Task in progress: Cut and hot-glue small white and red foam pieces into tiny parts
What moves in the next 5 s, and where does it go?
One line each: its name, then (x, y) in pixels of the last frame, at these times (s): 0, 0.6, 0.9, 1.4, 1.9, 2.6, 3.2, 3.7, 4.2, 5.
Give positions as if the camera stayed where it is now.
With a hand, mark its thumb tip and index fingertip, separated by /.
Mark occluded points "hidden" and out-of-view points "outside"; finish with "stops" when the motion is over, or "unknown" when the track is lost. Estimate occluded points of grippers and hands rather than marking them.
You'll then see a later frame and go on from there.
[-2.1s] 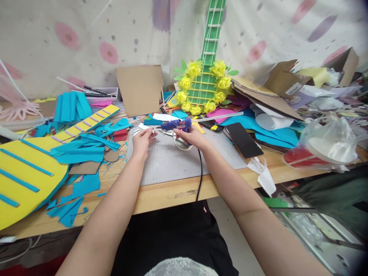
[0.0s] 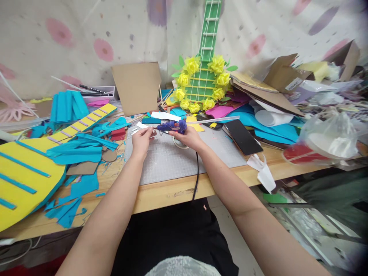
blue hot glue gun: (174, 126) (191, 118) (195, 117) (204, 113) (205, 114) (202, 116) (200, 116) stops
left hand: (154, 126)/(154, 128) (155, 126)/(154, 130) (150, 124)/(150, 128) (143, 121)/(146, 127) (114, 103)/(111, 108) (139, 138)/(134, 137) (131, 131)/(130, 131) (131, 131)/(132, 131) (130, 129)/(131, 129) (130, 131)/(129, 132)
right hand: (168, 132)/(171, 132) (185, 120)/(187, 130) (188, 118)/(190, 128) (199, 113)/(198, 122) (198, 114)/(198, 123) (195, 117)/(195, 126) (193, 118)/(194, 127) stops

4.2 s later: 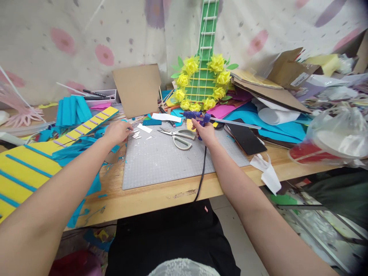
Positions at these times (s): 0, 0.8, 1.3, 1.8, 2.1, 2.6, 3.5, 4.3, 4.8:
white-handled scissors: (178, 136) (178, 136) (178, 136) (178, 136) (178, 136) (178, 136) (178, 136) (171, 128) (159, 136)
tiny white foam piece: hidden hidden hidden hidden hidden (136, 130) (146, 134) (147, 133) (146, 136)
left hand: (132, 131)/(132, 131) (131, 133)/(131, 134) (132, 136)/(131, 136) (135, 133)/(133, 133) (138, 138)/(136, 137) (136, 134)/(134, 135) (148, 134)/(147, 131) (147, 133)/(148, 134) (151, 136)/(151, 135)
right hand: (192, 119)/(194, 127) (192, 119)/(193, 127) (191, 119)/(193, 128) (191, 119)/(193, 128) (191, 120)/(193, 128) (193, 120)/(195, 127) (199, 137)/(209, 135) (173, 137)/(174, 130) (159, 146)/(162, 134)

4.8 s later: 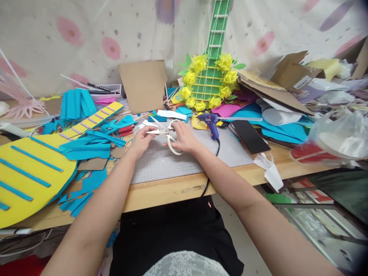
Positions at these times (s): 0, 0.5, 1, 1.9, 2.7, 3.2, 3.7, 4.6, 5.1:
white-handled scissors: (165, 132) (165, 133) (165, 134) (166, 133) (167, 133) (166, 133) (166, 134) (180, 124) (180, 124)
tiny white foam piece: (154, 132) (154, 133) (154, 134) (158, 131) (152, 128) (152, 129) (153, 130) (136, 125) (135, 126)
left hand: (159, 132)/(158, 131) (160, 133)/(159, 132) (160, 133)/(159, 132) (161, 132)/(160, 132) (158, 130)/(154, 128) (157, 129)/(154, 128) (156, 129)/(155, 128) (136, 126)/(135, 125) (134, 128)/(133, 124)
right hand: (165, 142)/(169, 130) (165, 142)/(169, 132) (165, 142)/(169, 132) (165, 137)/(172, 135) (166, 141)/(173, 136) (165, 141)/(173, 137) (165, 141)/(174, 139) (177, 127)/(183, 132) (175, 129)/(182, 132)

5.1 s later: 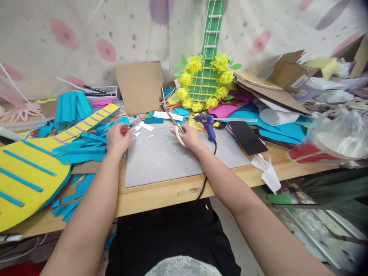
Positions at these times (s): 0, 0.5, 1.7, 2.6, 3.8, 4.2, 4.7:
white-handled scissors: (176, 126) (177, 125) (177, 132) (175, 134) (182, 135) stops
left hand: (130, 130)/(128, 126) (133, 136)/(132, 137) (129, 130)/(130, 127) (134, 135)/(135, 127) (141, 131)/(141, 130) (135, 130)/(135, 126) (134, 130)/(136, 127)
right hand: (171, 130)/(179, 134) (172, 130)/(179, 134) (183, 136)/(185, 134) (185, 134)/(186, 129) (152, 128)/(149, 124) stops

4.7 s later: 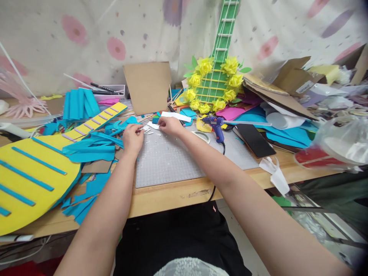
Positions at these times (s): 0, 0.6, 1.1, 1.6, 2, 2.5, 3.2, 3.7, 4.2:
short white foam strip: (153, 126) (153, 126) (156, 126) (161, 119) (168, 134) (171, 141) stops
left hand: (142, 130)/(144, 126) (150, 133)/(154, 129) (159, 134)/(159, 130) (157, 131)/(157, 129) (161, 130)/(158, 127) (155, 130)/(152, 127) (169, 128)/(170, 126) (165, 127)/(165, 126) (163, 126)/(164, 128)
right hand: (161, 128)/(158, 126) (160, 130)/(156, 126) (162, 125)/(159, 123) (166, 116)/(165, 113) (176, 132)/(175, 129) (174, 141)/(172, 138) (198, 137)/(199, 135) (212, 132)/(218, 131) (214, 120)/(212, 123)

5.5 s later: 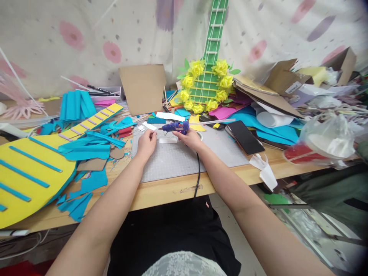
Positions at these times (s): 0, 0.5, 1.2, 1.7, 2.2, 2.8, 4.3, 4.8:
blue hot glue gun: (177, 127) (177, 127) (178, 126) (189, 123) (208, 122) stops
tiny white foam piece: (155, 131) (155, 131) (156, 131) (154, 131) (152, 133) (147, 133) hidden (159, 132)
right hand: (173, 131)/(176, 136) (172, 131)/(175, 134) (174, 130)/(178, 135) (183, 126)/(187, 128) (202, 126)/(206, 127) (176, 137)/(176, 133) (167, 137)/(164, 134) (167, 138)/(165, 134)

